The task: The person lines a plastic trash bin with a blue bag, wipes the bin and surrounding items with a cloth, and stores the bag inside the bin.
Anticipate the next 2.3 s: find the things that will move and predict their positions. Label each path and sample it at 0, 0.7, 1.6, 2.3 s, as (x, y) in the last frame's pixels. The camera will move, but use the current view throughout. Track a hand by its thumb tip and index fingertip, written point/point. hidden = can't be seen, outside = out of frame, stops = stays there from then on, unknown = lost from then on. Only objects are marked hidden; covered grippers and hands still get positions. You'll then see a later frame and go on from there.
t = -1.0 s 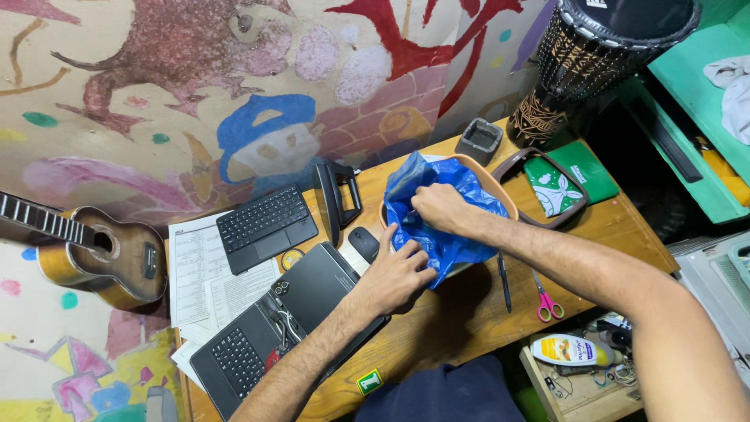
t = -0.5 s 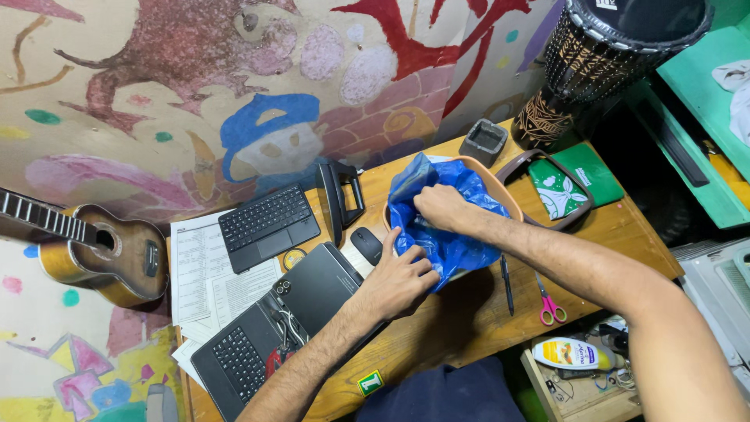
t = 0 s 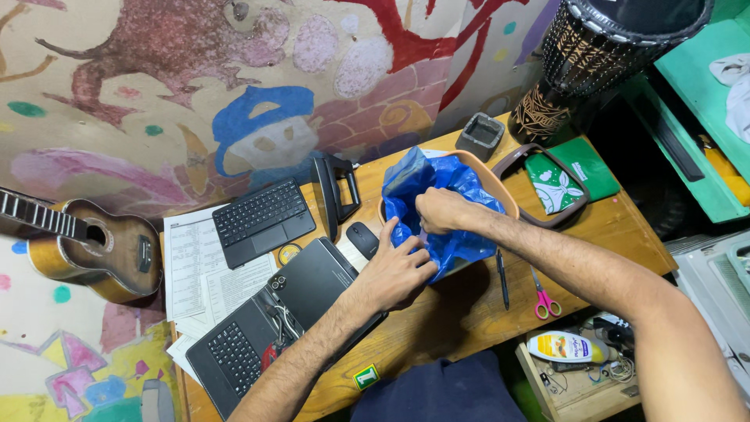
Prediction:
left hand: (414, 277)/(431, 266) (442, 295)/(433, 256) (473, 283)/(474, 273) (470, 293)/(477, 277)
right hand: (427, 223)/(429, 219) (431, 220)/(431, 218) (465, 217)/(473, 218) (437, 239)/(445, 238)

